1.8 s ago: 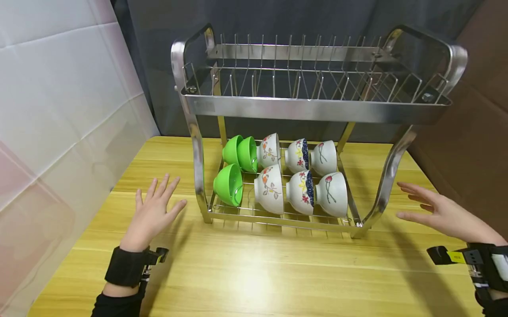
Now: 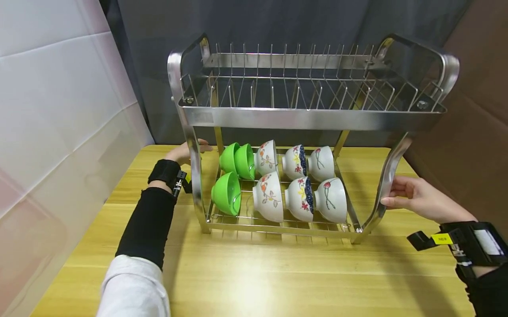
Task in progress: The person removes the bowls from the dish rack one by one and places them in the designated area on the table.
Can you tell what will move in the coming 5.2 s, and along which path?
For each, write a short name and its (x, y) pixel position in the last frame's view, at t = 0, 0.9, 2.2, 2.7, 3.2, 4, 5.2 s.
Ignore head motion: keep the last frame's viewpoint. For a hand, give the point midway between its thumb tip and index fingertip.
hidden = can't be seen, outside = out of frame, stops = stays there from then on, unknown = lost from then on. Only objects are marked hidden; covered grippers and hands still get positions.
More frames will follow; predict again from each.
green plastic bowl: (228, 158) (229, 158) (230, 154) (229, 149) (219, 143) (183, 159) (179, 170)

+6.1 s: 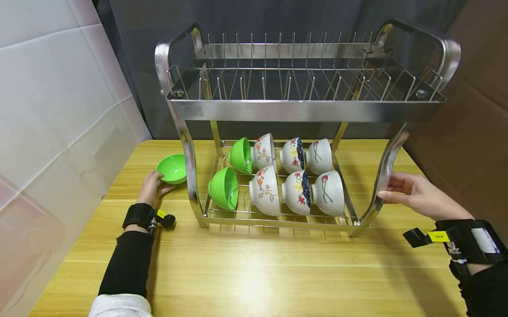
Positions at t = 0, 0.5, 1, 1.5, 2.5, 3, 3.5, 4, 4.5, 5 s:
green plastic bowl: (224, 188) (224, 188) (224, 188) (224, 188) (224, 189) (223, 187) (223, 184) (223, 179) (219, 173) (193, 154)
left hand: (167, 170) (150, 160) (203, 160) (227, 170) (230, 175) (230, 175) (230, 172) (232, 164) (223, 158) (186, 142)

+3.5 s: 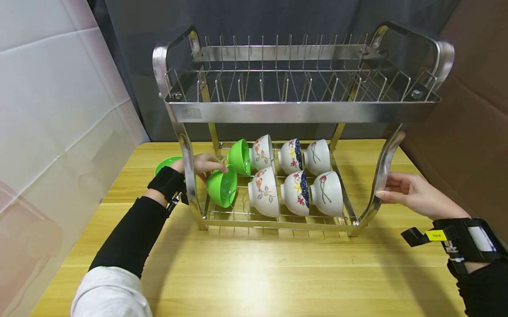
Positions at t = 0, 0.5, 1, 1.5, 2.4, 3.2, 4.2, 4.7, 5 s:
green plastic bowl: (222, 186) (222, 181) (217, 175) (191, 156) (169, 162) (171, 165) (176, 170) stops
left hand: (229, 173) (231, 166) (222, 159) (185, 144) (159, 156) (161, 160) (161, 166) stops

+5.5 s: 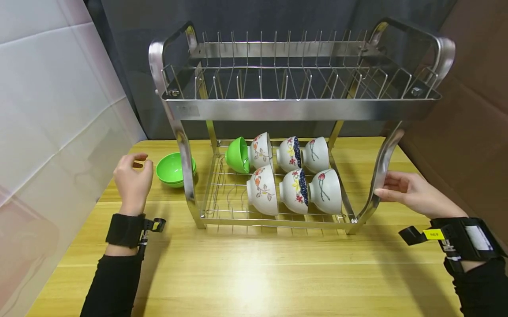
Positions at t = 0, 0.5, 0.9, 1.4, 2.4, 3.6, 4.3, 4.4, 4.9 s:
green plastic bowl: (237, 154) (237, 154) (237, 154) (240, 155) (237, 153) (235, 137) (228, 181) (223, 192) (169, 214)
left hand: (151, 158) (195, 168) (240, 143) (245, 143) (243, 145) (236, 130) (222, 176) (215, 185) (158, 198)

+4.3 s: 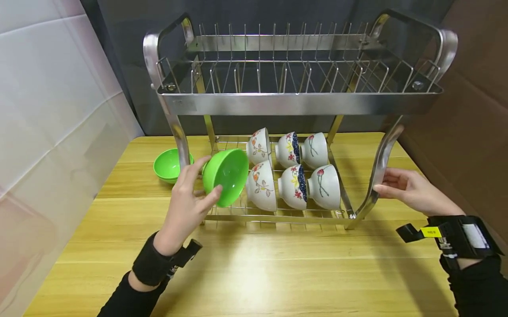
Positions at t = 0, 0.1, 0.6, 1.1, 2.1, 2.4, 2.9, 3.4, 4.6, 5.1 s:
green plastic bowl: (226, 177) (221, 189) (168, 210) (168, 188) (169, 159) stops
left hand: (220, 173) (213, 181) (156, 195) unknown

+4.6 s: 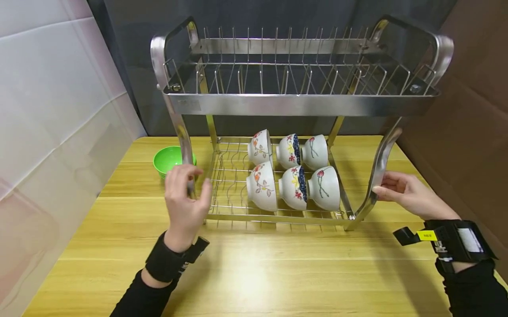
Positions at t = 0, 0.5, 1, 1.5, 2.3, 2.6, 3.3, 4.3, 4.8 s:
white bowl with orange flowers: (263, 186) (263, 186) (262, 185) (263, 184) (263, 182) (256, 180) (238, 213) (154, 229) (158, 207)
left hand: (209, 175) (274, 178) (276, 180) (275, 178) (274, 185) (253, 173) (216, 203) (139, 217) (137, 207)

